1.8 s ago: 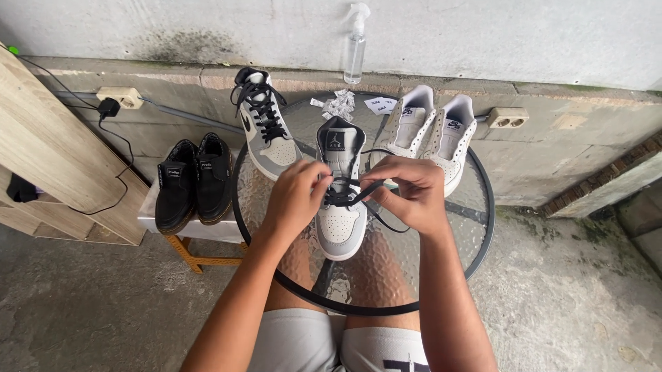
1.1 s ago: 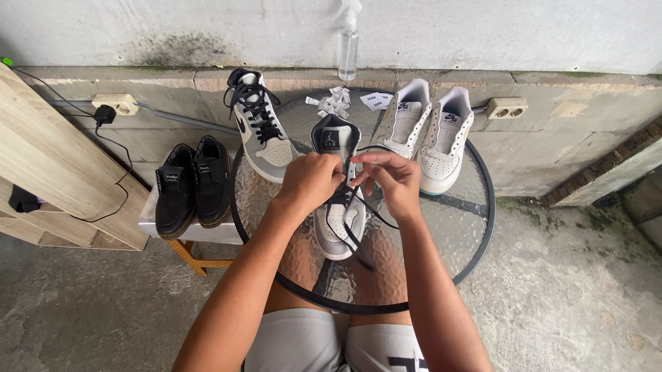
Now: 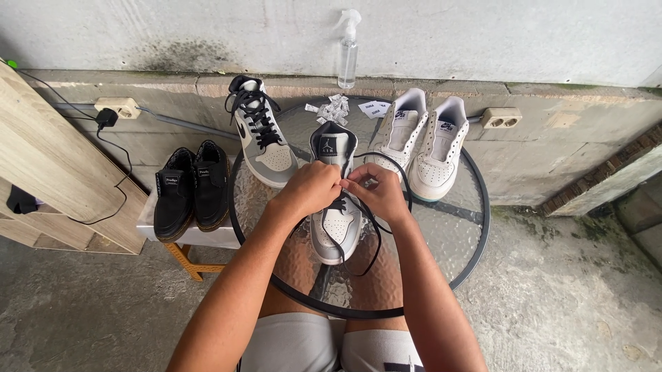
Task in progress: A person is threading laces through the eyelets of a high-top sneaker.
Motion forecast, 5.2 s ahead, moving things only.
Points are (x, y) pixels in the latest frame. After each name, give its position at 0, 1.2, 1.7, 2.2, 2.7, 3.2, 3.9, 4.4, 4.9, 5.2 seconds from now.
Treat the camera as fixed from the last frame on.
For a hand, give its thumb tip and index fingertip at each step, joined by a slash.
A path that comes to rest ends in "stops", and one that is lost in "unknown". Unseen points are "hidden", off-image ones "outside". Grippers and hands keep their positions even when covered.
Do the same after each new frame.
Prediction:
black shoelace: (342, 198) (342, 198) (334, 196) (329, 194) (331, 196) (344, 201) (346, 200) (341, 199) (338, 195) (332, 195)
left hand: (337, 185)/(331, 191) (331, 184)/(326, 185) (269, 187)/(263, 192) (174, 206)/(170, 207) (304, 192)/(302, 195) (337, 191)/(334, 188) (342, 185)/(336, 186) (338, 184)/(340, 189) (325, 181)/(325, 189) (296, 186)/(300, 193)

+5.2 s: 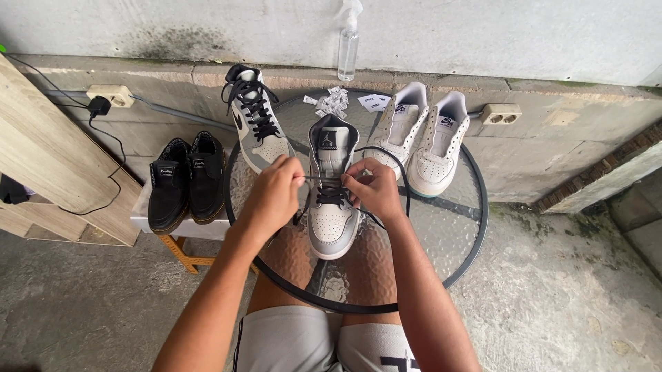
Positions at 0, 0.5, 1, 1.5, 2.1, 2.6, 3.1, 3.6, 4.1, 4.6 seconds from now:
left hand: (294, 180)/(298, 187) (276, 192)/(275, 195) (322, 181)/(320, 176) (325, 181)/(320, 184) (327, 184)/(321, 184) (329, 183)/(324, 182) (333, 185)/(332, 178) (338, 184)/(333, 184) (332, 183)/(321, 181) (328, 180)/(318, 180)
right hand: (343, 179)/(349, 178) (344, 180)/(347, 178) (346, 170)/(348, 175) (344, 174)/(351, 176) (346, 176)/(353, 174) (339, 182)/(333, 179) (356, 167)/(353, 165) (347, 184)/(343, 179) (346, 173)/(351, 177) (344, 175)/(351, 182)

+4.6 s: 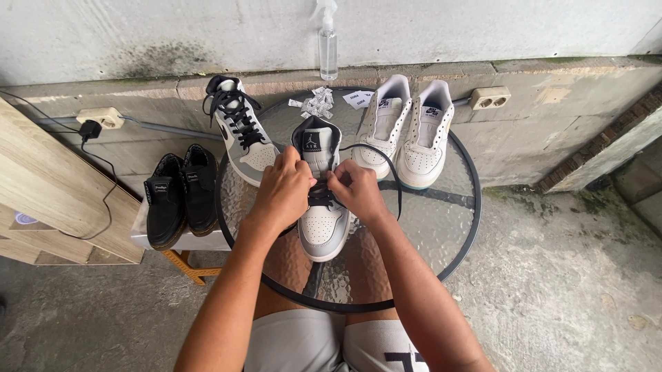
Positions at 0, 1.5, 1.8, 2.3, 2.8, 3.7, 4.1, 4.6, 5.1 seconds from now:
black shoelace: (322, 192) (317, 188) (317, 187) (314, 188) (316, 188) (316, 188) (317, 191) (317, 194) (303, 189)
left hand: (312, 181)/(303, 182) (280, 165)/(281, 177) (297, 151)/(296, 159) (310, 116)/(309, 114) (328, 115)/(327, 116) (304, 118)/(300, 116) (275, 104)/(262, 93) (278, 183)/(280, 181) (303, 192)/(296, 173)
right hand: (329, 175)/(337, 181) (329, 204)/(334, 200) (328, 204)/(339, 205) (329, 205)/(341, 208) (326, 205)/(340, 208) (327, 205)/(341, 207) (333, 215)/(337, 208) (339, 204)/(340, 194) (305, 190)/(300, 184)

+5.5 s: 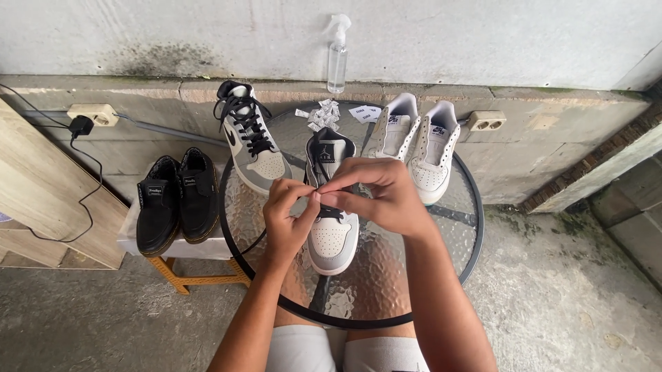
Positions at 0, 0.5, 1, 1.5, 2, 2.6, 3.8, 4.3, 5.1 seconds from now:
left hand: (317, 192)/(317, 193) (308, 199)/(304, 169) (298, 184)/(302, 172) (334, 217)/(338, 173) (310, 191)/(318, 181) (337, 189)/(341, 173) (300, 183)/(298, 187) (305, 197)/(302, 190) (310, 202)/(311, 199)
right hand: (323, 201)/(321, 193) (351, 178)/(346, 161) (355, 190)/(345, 175) (361, 193)/(351, 183) (374, 195)/(363, 188) (338, 218)/(329, 177) (437, 272)/(399, 270) (425, 272)/(389, 269) (368, 215)/(353, 211)

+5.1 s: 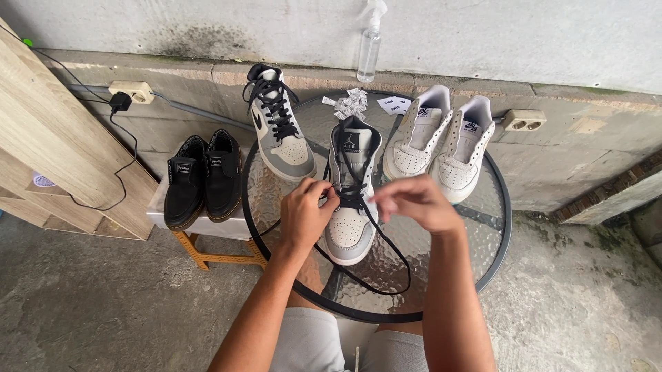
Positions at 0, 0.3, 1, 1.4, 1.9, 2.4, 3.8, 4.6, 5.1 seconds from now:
left hand: (330, 191)/(331, 188) (327, 191)/(331, 189) (333, 183)/(339, 179) (337, 184)/(338, 178) (337, 184)/(352, 166) (337, 188)/(353, 165) (350, 195)/(359, 161) (339, 199)/(341, 163) (340, 201)/(341, 163)
right hand: (388, 208)/(374, 202) (354, 188)/(345, 180) (356, 190)/(348, 183) (351, 187)/(346, 181) (350, 187)/(350, 183) (380, 186)/(374, 184) (379, 166)/(371, 170) (492, 178)/(469, 192) (360, 198)/(363, 190)

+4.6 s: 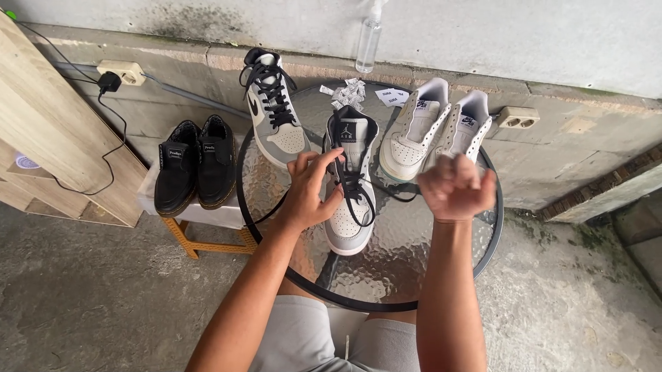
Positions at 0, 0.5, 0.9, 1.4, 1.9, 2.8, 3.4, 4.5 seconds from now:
left hand: (337, 188)/(341, 151) (338, 190)/(341, 151) (343, 187)/(340, 149) (341, 190)/(339, 149) (340, 192)/(341, 150) (342, 192)/(342, 149) (351, 192)/(339, 145) (343, 189)/(344, 160)
right hand: (491, 170)/(467, 183) (358, 187)/(361, 180) (385, 177)/(378, 174) (426, 170)/(420, 168) (365, 168)/(347, 175) (361, 161)/(350, 173) (391, 156)/(385, 172) (466, 170)/(459, 185)

